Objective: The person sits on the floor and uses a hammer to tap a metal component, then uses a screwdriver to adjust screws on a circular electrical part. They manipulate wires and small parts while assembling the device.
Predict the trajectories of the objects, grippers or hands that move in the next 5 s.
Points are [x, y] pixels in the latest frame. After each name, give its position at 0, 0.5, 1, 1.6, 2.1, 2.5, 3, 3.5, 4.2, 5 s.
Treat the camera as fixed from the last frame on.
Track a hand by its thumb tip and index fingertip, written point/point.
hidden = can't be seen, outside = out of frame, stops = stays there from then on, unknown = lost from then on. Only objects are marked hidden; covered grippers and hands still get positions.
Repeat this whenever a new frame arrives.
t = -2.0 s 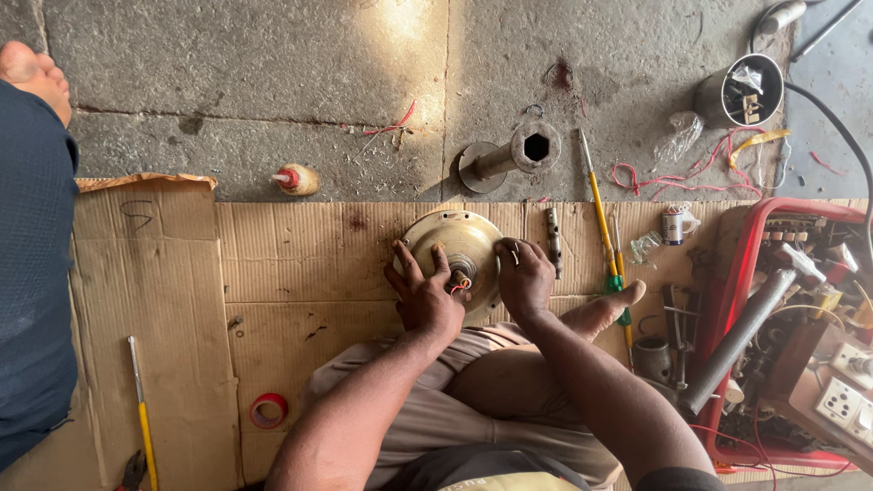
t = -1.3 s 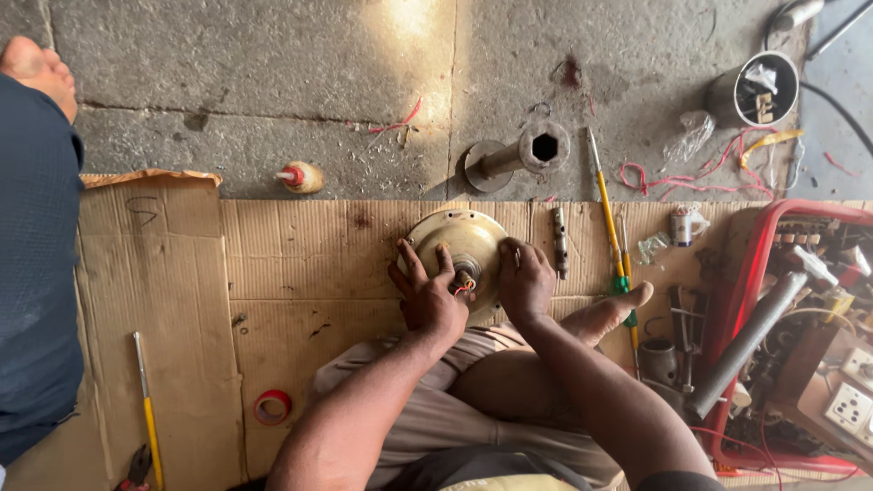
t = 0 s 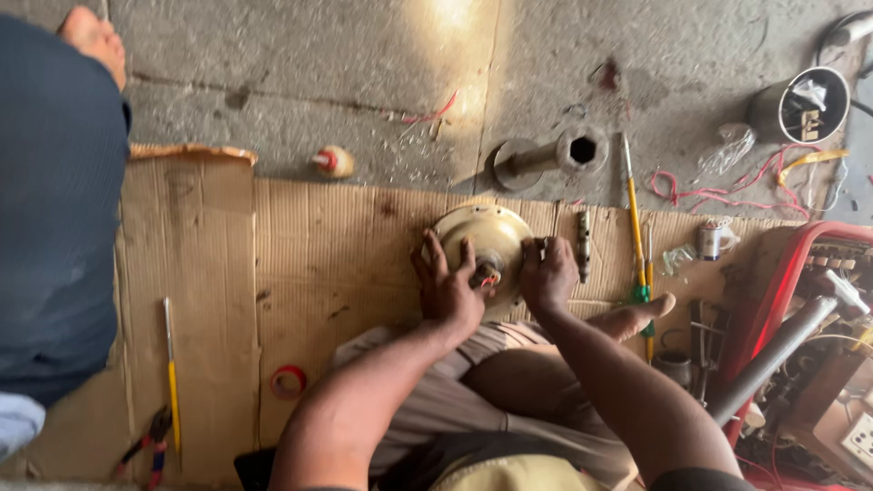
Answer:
round beige fan motor housing: [483, 255] [466, 260] stops
small yellow tester screwdriver: [543, 254] [565, 309] [571, 318] [552, 319] [544, 320] [546, 310] [517, 357] [516, 359] [525, 349] [560, 327]
small dark screw: [263, 295] [263, 295] [272, 295] hidden hidden hidden [478, 311] [488, 311] [502, 293] [553, 270]
left hand: [493, 291]/[472, 236] [318, 268]/[318, 273] [277, 284]/[269, 285] [269, 284]/[270, 285] [269, 293]/[268, 296] [364, 272]/[366, 267] [465, 303]/[471, 298] [465, 305]/[477, 302] [470, 285]/[466, 283] [471, 279]/[427, 208]
right hand: [524, 223]/[538, 232] [540, 257]/[533, 263] [552, 252]/[545, 274] [529, 258]/[521, 267] [524, 259]/[515, 263] [535, 248]/[534, 244] [488, 317]/[482, 306] [506, 303]/[492, 303] [513, 289]/[502, 280] [552, 266]/[554, 252]

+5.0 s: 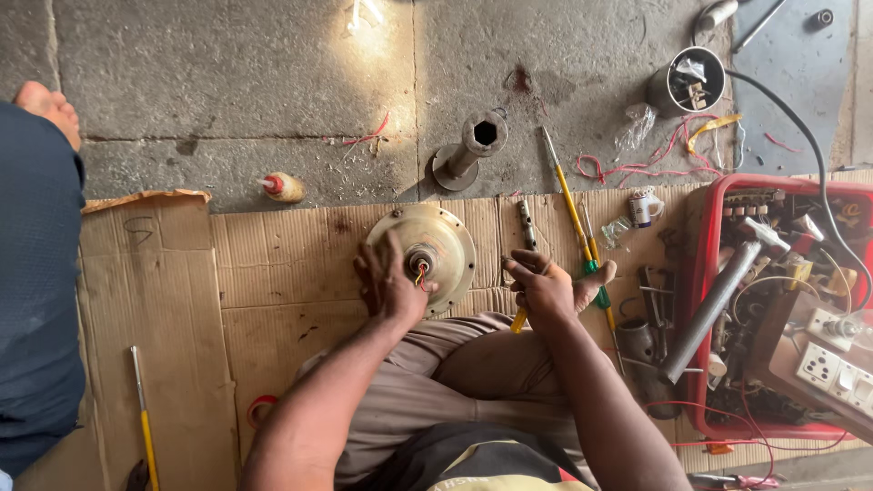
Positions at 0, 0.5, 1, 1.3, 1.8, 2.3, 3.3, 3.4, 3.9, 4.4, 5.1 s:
round beige fan motor housing: [420, 259] [422, 260] [423, 260] [422, 259] [421, 259] [422, 259] [419, 260] [418, 259] [418, 260] [430, 251] [440, 247]
long yellow screwdriver with green handle: [576, 221] [576, 221] [576, 221] [576, 221] [576, 221] [576, 221] [576, 221] [576, 221] [577, 211] [641, 329] [573, 348]
small yellow tester screwdriver: [522, 314] [508, 307] [483, 270] [491, 260] [484, 264] [479, 268] [625, 285] [636, 302] [629, 296] [622, 290] [622, 290]
small dark screw: [505, 261] [473, 266] [472, 266] [470, 268] [468, 269] [468, 269] [465, 264] [465, 264] [465, 264] hidden hidden
left hand: [435, 285]/[382, 225] [441, 291]/[400, 233] [441, 290]/[401, 235] [440, 289]/[403, 235] [438, 291]/[401, 236] [437, 293]/[398, 237] [437, 291]/[394, 234] [432, 293]/[391, 242] [390, 258]/[378, 250] [397, 247]/[387, 234] [417, 249]/[407, 226]
right hand: [504, 257]/[505, 246] [468, 258]/[468, 253] [464, 255]/[460, 246] [464, 260]/[470, 255] [462, 254]/[474, 256] [462, 254]/[466, 251] [630, 242]/[640, 230] [628, 261]/[640, 250] [586, 278]/[598, 266] [731, 420]/[722, 374] [652, 424]/[653, 393]

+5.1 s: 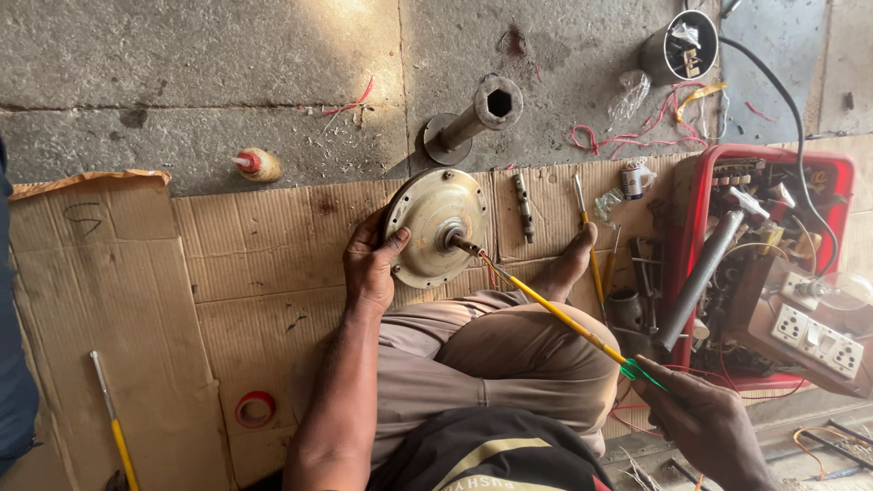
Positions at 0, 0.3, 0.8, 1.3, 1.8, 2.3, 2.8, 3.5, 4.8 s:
long yellow screwdriver with green handle: [573, 325] [572, 325] [577, 326] [579, 336] [574, 330] [570, 332] [571, 327] [569, 328] [528, 366]
left hand: [406, 229]/[393, 205] [405, 228]/[392, 203] [413, 225]/[401, 198] [412, 224]/[400, 197] [413, 222]/[402, 195] [422, 222]/[412, 197] [414, 207]/[402, 176] [412, 208]/[400, 178] [452, 258]/[351, 223]
right hand: [641, 388]/[641, 359] [636, 392]/[639, 365] [640, 391]/[636, 358] [639, 410]/[637, 378] [627, 397]/[626, 365] [639, 370]/[617, 368] [616, 352]/[596, 346] [615, 355]/[599, 352] outside/[583, 470]

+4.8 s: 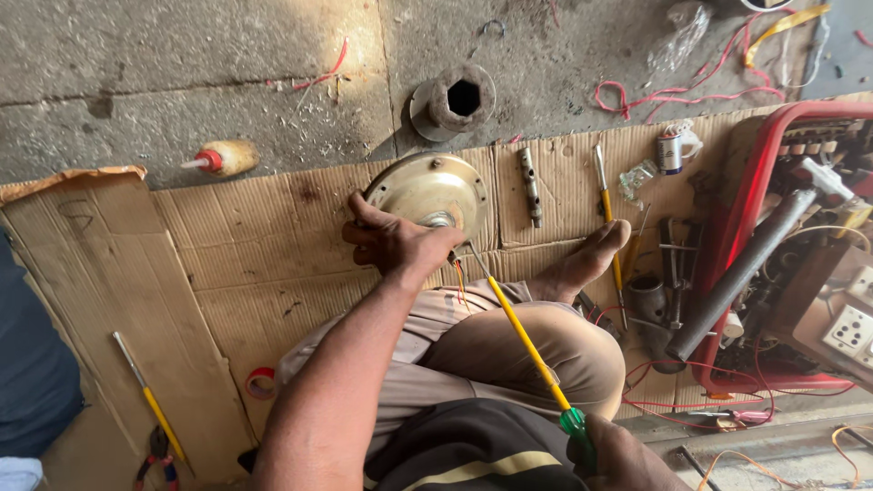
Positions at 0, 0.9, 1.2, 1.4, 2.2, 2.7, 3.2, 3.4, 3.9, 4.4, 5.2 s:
long yellow screwdriver with green handle: [532, 352] [571, 320] [570, 321] [566, 323] [567, 326] [566, 328] [566, 326] [565, 327] [563, 328] [565, 328] [546, 347]
left hand: [457, 234]/[348, 197] [448, 217]/[338, 215] [457, 231]/[349, 213] [456, 229]/[346, 210] [453, 232]/[346, 209] [453, 229]/[346, 210] [450, 231]/[347, 209] [450, 229]/[347, 208] [453, 231]/[346, 210] [452, 232]/[347, 209] [457, 234]/[341, 215]
right hand: [589, 470]/[588, 448] [640, 410]/[633, 367] [636, 406]/[632, 370] [632, 412]/[629, 374] [629, 415]/[627, 369] [628, 414]/[625, 373] [627, 414]/[627, 372] [624, 412]/[626, 374] [612, 412]/[622, 375] [621, 415]/[622, 373] [614, 458]/[611, 427]

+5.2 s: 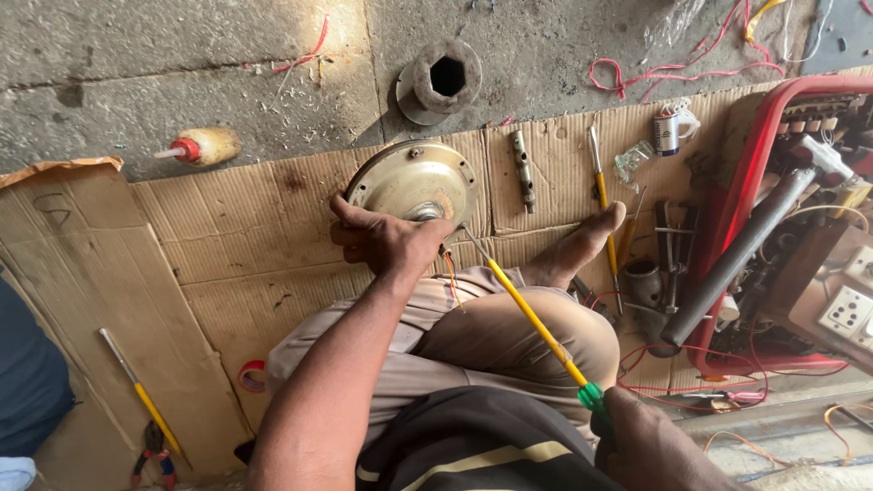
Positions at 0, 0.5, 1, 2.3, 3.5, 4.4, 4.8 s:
round beige fan motor housing: [412, 196] [407, 204] [401, 201] [386, 191] [416, 205] [422, 219] [428, 209]
long yellow screwdriver with green handle: [542, 331] [533, 342] [536, 346] [572, 297] [570, 318] [579, 313] [591, 301]
left hand: [450, 219]/[331, 202] [440, 223]/[321, 207] [428, 230]/[314, 206] [414, 177]/[336, 188] [442, 204]/[340, 211] [454, 232]/[357, 230] [454, 224]/[354, 224]
right hand: [610, 439]/[607, 409] [589, 471]/[597, 460] outside/[583, 456] [639, 376]/[636, 336] [640, 390]/[633, 366] [662, 381]/[654, 367] [679, 422]/[658, 355]

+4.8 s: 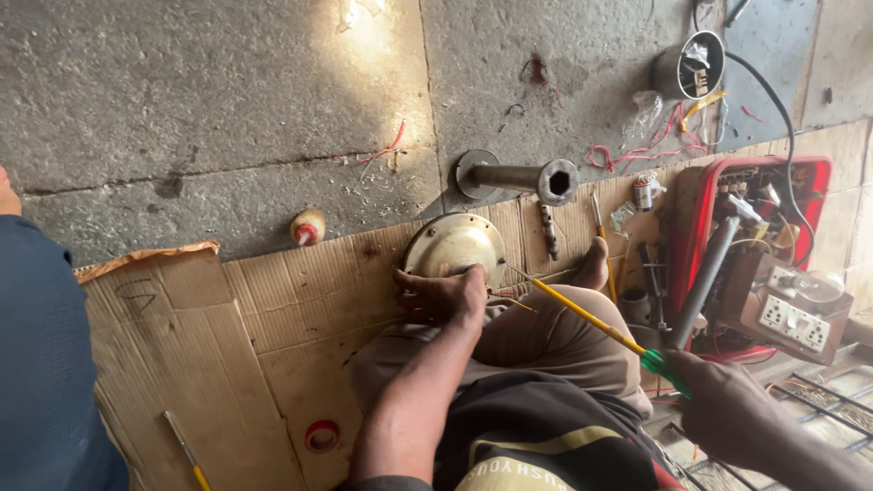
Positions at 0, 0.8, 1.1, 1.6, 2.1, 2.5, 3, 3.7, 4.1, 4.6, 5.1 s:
round beige fan motor housing: [454, 259] [446, 288] [438, 296] [444, 263] [450, 263] [450, 274] [439, 282] [432, 277] [439, 260] stops
long yellow screwdriver with green handle: [600, 323] [576, 376] [569, 372] [585, 341] [598, 335] [582, 367] [568, 369] [563, 353] [582, 342] [593, 330] [587, 339]
left hand: [477, 270]/[388, 278] [473, 302]/[381, 309] [472, 300]/[422, 308] [465, 272]/[375, 276] [473, 276]/[383, 270] [474, 290]/[385, 283] [465, 292]/[377, 288] [457, 295]/[367, 287] [459, 267]/[397, 197] [473, 254]/[411, 242] [460, 255]/[367, 263]
right hand: [686, 407]/[658, 358] [667, 479]/[640, 457] [626, 471]/[606, 453] [629, 401]/[619, 369] [659, 416]/[629, 381] [668, 469]/[648, 437] [646, 476]/[624, 465] [638, 450]/[608, 425] [638, 440]/[611, 392] [645, 397]/[641, 366] [642, 400]/[638, 371]

